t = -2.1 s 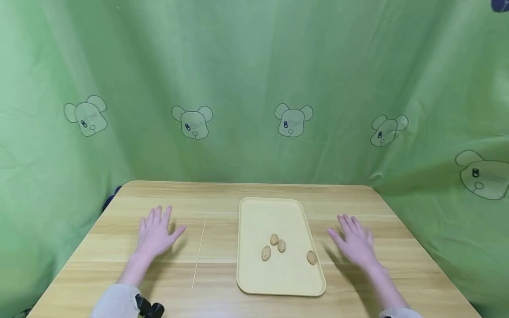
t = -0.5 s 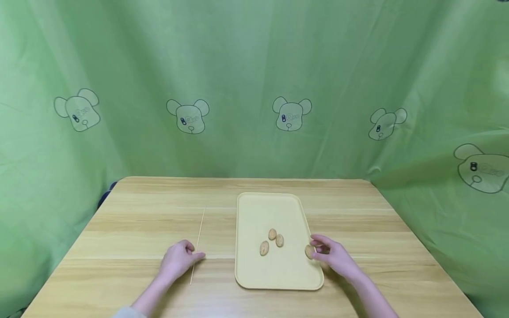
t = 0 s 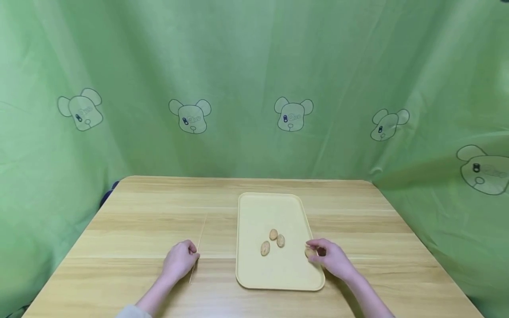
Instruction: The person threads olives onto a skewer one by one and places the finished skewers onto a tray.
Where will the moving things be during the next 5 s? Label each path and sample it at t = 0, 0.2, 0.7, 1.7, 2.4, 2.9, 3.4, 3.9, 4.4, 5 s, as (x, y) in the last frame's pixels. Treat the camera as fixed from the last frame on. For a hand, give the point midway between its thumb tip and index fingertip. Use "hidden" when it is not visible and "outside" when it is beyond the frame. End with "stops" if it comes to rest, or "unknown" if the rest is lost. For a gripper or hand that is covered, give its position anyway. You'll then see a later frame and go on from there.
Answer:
thin wooden skewer: (199, 245) (204, 245) (208, 245) (204, 237) (219, 236) (229, 238) (241, 243) (243, 244) stops
tan olive: (309, 253) (309, 254) (311, 254) (312, 251) (309, 239) (303, 237) (301, 237) (297, 238) (298, 241) (297, 245)
left hand: (210, 252) (207, 253) (209, 253) (203, 246) (214, 245) (220, 246) (230, 247) stops
right hand: (319, 248) (319, 250) (320, 250) (322, 246) (319, 237) (312, 236) (310, 236) (306, 238) (308, 241) (308, 245)

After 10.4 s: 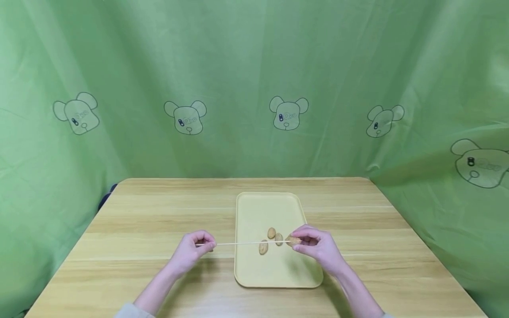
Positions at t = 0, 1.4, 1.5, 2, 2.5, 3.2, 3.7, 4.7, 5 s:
thin wooden skewer: (247, 243) (251, 243) (251, 243) (254, 243) (255, 242) (256, 242) (255, 243) (259, 244) (260, 244)
tan olive: (293, 241) (294, 241) (293, 240) (293, 240) (291, 240) (284, 238) (282, 240) stops
left hand: (228, 244) (231, 244) (231, 243) (234, 243) (235, 243) (236, 244) (236, 245) (239, 245) (240, 245)
right hand: (303, 240) (307, 241) (306, 242) (306, 242) (302, 241) (297, 241) (293, 242) (290, 243) (289, 243)

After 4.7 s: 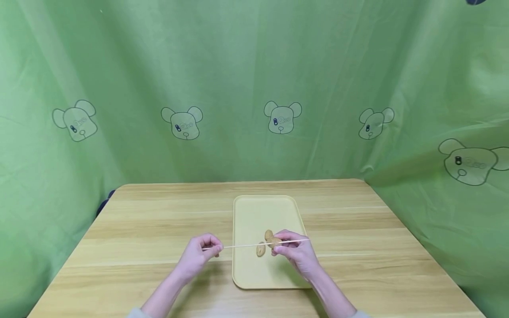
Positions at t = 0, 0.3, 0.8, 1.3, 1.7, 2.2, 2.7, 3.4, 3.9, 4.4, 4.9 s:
tan olive: (274, 242) (274, 242) (273, 242) (271, 242) (268, 242) (266, 244) (264, 246) (262, 246) (261, 244) (258, 241) (253, 239)
right hand: (285, 243) (285, 243) (284, 243) (283, 243) (281, 243) (280, 245) (277, 247) (274, 247) (273, 245) (270, 241) (272, 236)

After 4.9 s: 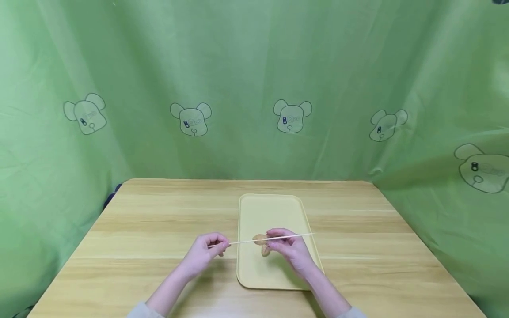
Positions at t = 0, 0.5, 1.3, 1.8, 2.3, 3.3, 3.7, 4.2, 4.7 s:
thin wooden skewer: (261, 240) (254, 238) (249, 239) stops
tan olive: (260, 239) (254, 237) (249, 238) (247, 239) (246, 237) (245, 239) stops
tan olive: hidden (281, 241) (281, 241) (288, 239) (294, 236) (297, 231) (296, 233) (292, 235) (289, 235)
left hand: (242, 243) (237, 243) (233, 243) (230, 244) stops
right hand: (280, 236) (296, 229) (291, 239) (295, 238) (301, 236) (306, 230) (306, 233) (303, 234) (299, 235)

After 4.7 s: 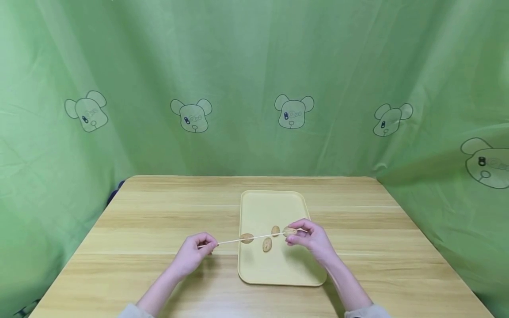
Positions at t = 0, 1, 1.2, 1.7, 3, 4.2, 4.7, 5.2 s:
tan olive: (247, 238) (251, 238) (252, 237) (252, 237) (253, 236) (255, 235) (249, 228) (246, 228)
tan olive: (290, 232) (285, 234) (283, 231) (281, 231) (272, 233) (269, 233) (263, 226) (260, 225)
right hand: (301, 232) (294, 234) (294, 232) (293, 233) (283, 234) (281, 232) (293, 227) (289, 230)

